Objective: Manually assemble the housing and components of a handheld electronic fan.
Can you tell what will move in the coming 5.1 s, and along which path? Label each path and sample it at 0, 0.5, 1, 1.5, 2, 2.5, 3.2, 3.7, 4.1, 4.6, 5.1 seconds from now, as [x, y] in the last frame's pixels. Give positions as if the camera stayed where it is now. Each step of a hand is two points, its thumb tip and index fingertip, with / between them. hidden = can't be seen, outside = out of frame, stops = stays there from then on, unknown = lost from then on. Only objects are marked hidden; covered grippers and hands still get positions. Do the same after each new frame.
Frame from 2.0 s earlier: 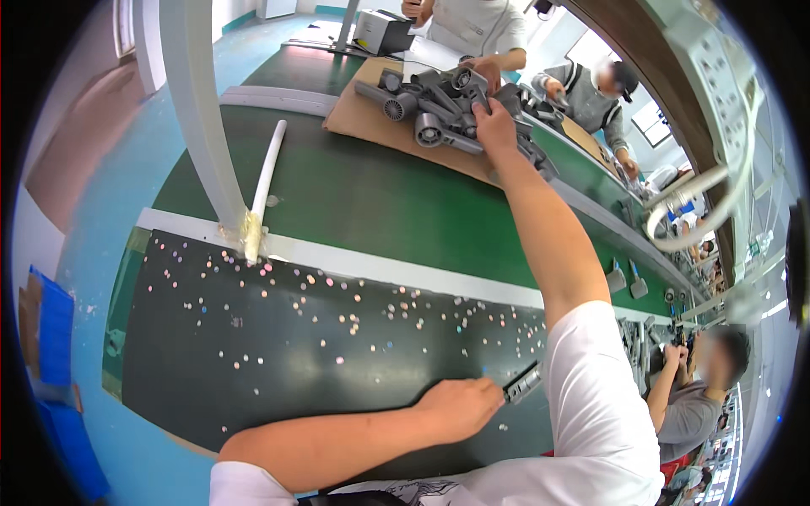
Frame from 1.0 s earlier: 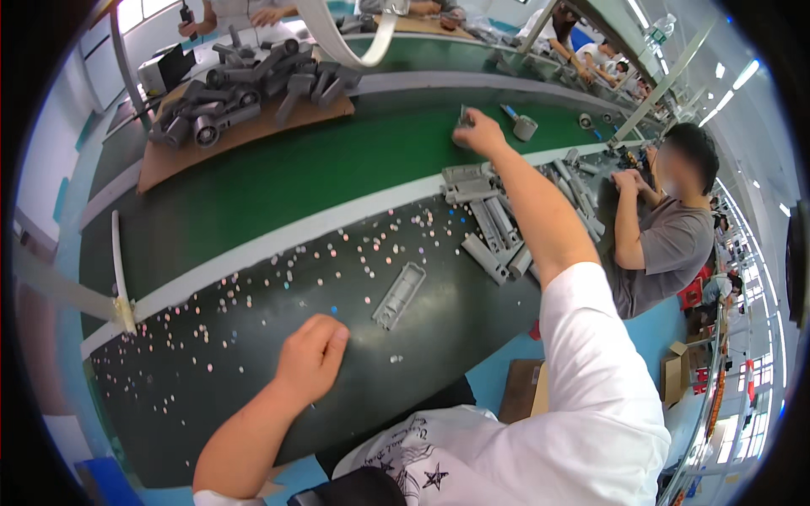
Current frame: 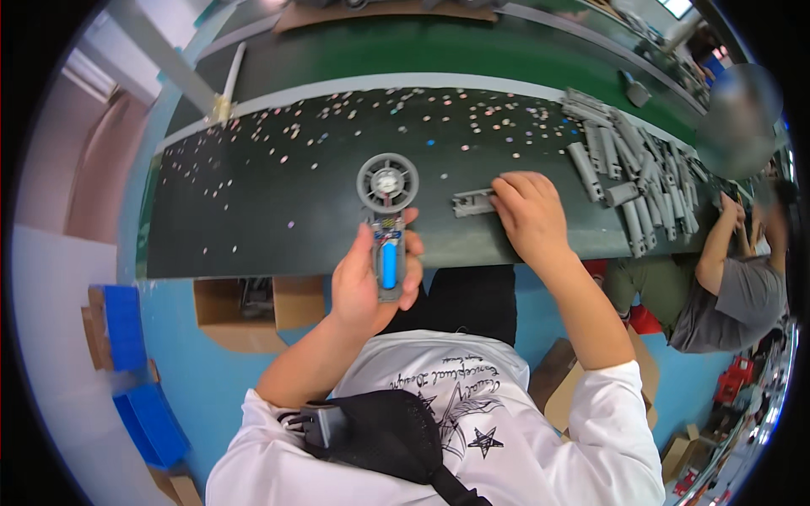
gray handheld fan body: [389, 215] [385, 229] [392, 222] [399, 227] [401, 226] [404, 233] [409, 244] [411, 267] [421, 274] [415, 268] [427, 254]
gray handle cover: [481, 201] [492, 196] [451, 262] [430, 257] [433, 261] [431, 255] [438, 270] [453, 288] [462, 295] [452, 285] [460, 280]
left hand: [357, 224]/[411, 214] [363, 241]/[412, 223] [377, 237]/[412, 217] [388, 245]/[420, 221] [396, 251]/[423, 218] [414, 254]/[426, 221] [418, 264]/[429, 225] [434, 298]/[346, 204] [447, 301]/[379, 225] [436, 297]/[368, 213] [445, 272]/[390, 200]
right hand: [498, 199]/[498, 184] [498, 227]/[494, 197] [466, 299]/[464, 261] [447, 296]/[440, 259] [447, 295]/[444, 261] [448, 294]/[432, 260] [453, 301]/[444, 271] [464, 319]/[471, 281] [465, 317]/[472, 289] [459, 318]/[448, 283] [489, 290]/[465, 263]

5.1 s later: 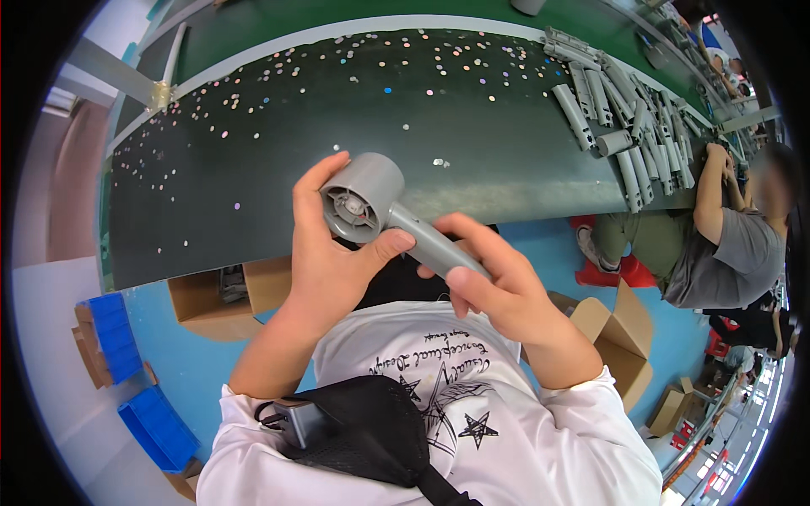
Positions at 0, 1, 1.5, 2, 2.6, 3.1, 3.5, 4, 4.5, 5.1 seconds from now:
gray handheld fan body: [392, 220] outside outside hidden hidden hidden hidden hidden hidden hidden
gray handle cover: [433, 252] [464, 34] outside hidden hidden hidden hidden hidden hidden hidden
gray handheld fan body: [528, 5] [528, 5] [505, 4] [483, 5] [388, 165] [371, 185] [359, 192] [369, 189] [372, 188] [377, 194]
gray handle cover: [573, 116] [573, 116] [573, 116] [573, 116] [573, 116] [486, 147] [489, 138] [403, 225] stops
left hand: [415, 241]/[343, 159] [390, 104]/[387, 83] [432, 150]/[423, 151] [418, 138]/[410, 138] [392, 201]/[391, 170] [341, 194]/[397, 181] [334, 209]/[381, 185] [349, 210]/[383, 180] [363, 218]/[386, 174] [367, 216]/[398, 180]
right hand: [471, 261]/[440, 227] [471, 27]/[452, 27] outside [476, 9]/outside [525, 116]/[518, 95] [502, 155]/[485, 136] [480, 166]/[491, 134] [422, 265]/[415, 224] [418, 256]/[412, 214] [408, 252]/[399, 220]

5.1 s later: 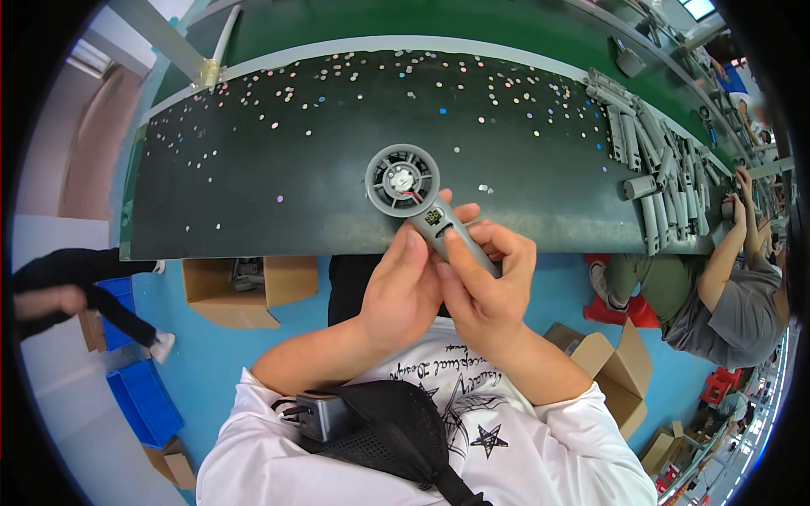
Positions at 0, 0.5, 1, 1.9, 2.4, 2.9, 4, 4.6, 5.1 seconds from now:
gray handheld fan body: [421, 210] [420, 215] [432, 248] [444, 254] [443, 276] [441, 257] [460, 233] outside hidden
gray handle cover: [453, 240] [461, 255] [475, 279] [496, 275] [493, 295] [481, 292] [498, 271] outside hidden
left hand: [417, 230]/[448, 201] [430, 246]/[413, 187] [458, 290]/[377, 187] [454, 294]/[403, 187] [462, 312]/[414, 232] [445, 295]/[398, 193] [462, 248]/[427, 162] [484, 156]/[470, 160] [483, 161]/[470, 167]
right hand: [446, 269]/[446, 239] [471, 292]/[466, 253] [474, 302]/[491, 266] [488, 301]/[500, 261] [495, 315]/[493, 279] [487, 319]/[504, 276] [525, 273]/[481, 269] outside outside

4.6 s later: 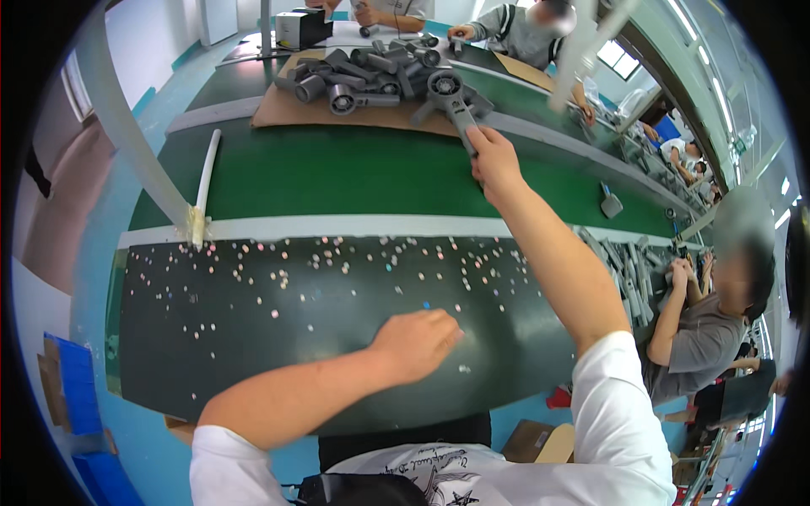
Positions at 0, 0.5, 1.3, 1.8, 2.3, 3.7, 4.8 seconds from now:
gray handheld fan body: [610, 202] [610, 202] [447, 338] [427, 385] [410, 370] [416, 362] [399, 365]
gray handle cover: hidden hidden hidden [515, 257] [502, 312] [462, 414] [446, 414]
gray handle cover: hidden hidden hidden [509, 275] [499, 326] [506, 334] [506, 334]
left hand: [459, 338]/[446, 337] [460, 345]/[449, 348] [451, 367]/[447, 342] [412, 390]/[425, 389] [401, 387]/[438, 378] [434, 410]/[445, 382] [425, 403]/[439, 375]
right hand: [473, 128]/[467, 131] [448, 63]/[451, 64] [530, 311]/[515, 291] [521, 277]/[521, 268] [519, 306]/[521, 294] [460, 432]/[469, 408] [460, 441]/[469, 403]

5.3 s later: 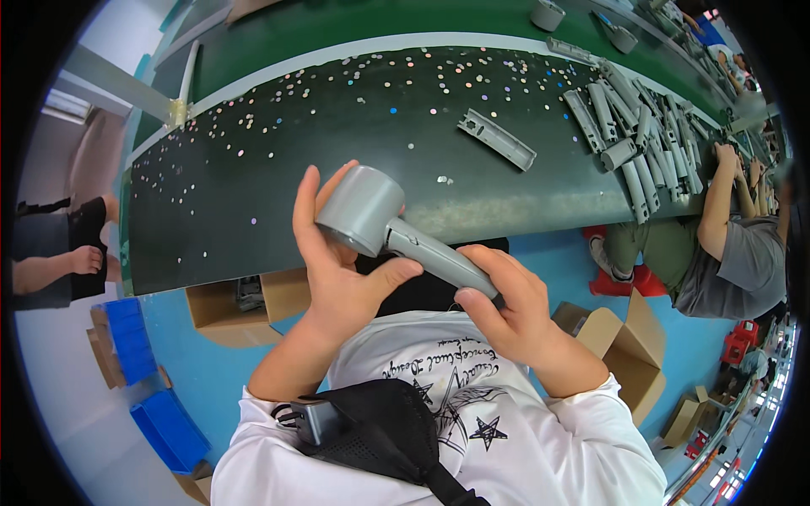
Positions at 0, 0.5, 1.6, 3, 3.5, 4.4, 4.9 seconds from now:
gray handheld fan body: [391, 230] [404, 243] [415, 212] hidden hidden hidden hidden
gray handle cover: [440, 262] [450, 271] [449, 246] hidden hidden hidden hidden
gray handle cover: [496, 139] [496, 139] [496, 139] [496, 139] [494, 140] [462, 177] [414, 222]
gray handheld fan body: [547, 14] [547, 14] [547, 14] [439, 12] [385, 152] [366, 200] [364, 196]
left hand: [414, 266]/[316, 171] [435, 283]/[339, 201] [426, 240]/[359, 156] [383, 115]/[373, 75] [343, 175]/[379, 175] [346, 209]/[393, 183] [364, 220]/[387, 179]
right hand: [459, 295]/[464, 250] [459, 291]/[471, 256] [477, 242]/[438, 252] [445, 33]/[446, 8] [514, 155]/[530, 133] [482, 210]/[481, 178] [446, 264]/[443, 230]

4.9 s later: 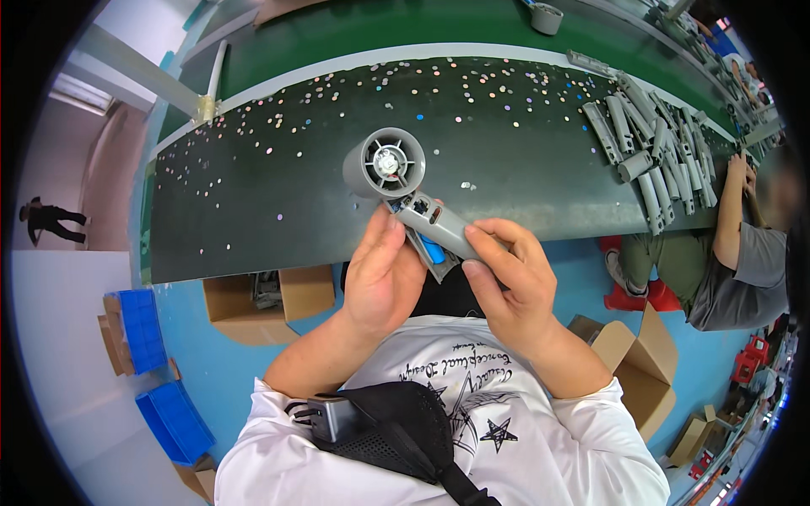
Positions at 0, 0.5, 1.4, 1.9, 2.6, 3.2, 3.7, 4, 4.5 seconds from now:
gray handle cover: [439, 225] [438, 231] [450, 250] [461, 269] [458, 238] [477, 179] outside hidden hidden
gray handheld fan body: [397, 194] [393, 200] [394, 219] [414, 242] [422, 212] [434, 130] outside hidden hidden
gray handheld fan body: [544, 16] [544, 16] [544, 16] [544, 16] [544, 16] [544, 16] [544, 16] [544, 16] [483, 72]
left hand: [391, 220]/[415, 183] [402, 230]/[413, 183] [417, 238]/[391, 180] [445, 276]/[360, 192] [439, 239]/[367, 163] [421, 143]/[404, 101] [424, 150]/[415, 156] [417, 151]/[412, 157] [392, 129]/[369, 78]
right hand: [468, 266]/[467, 233] [458, 266]/[462, 233] [464, 284]/[460, 251] [467, 293]/[480, 259] [465, 260]/[478, 228] [511, 171]/[477, 173] outside outside [477, 89]/[454, 64]

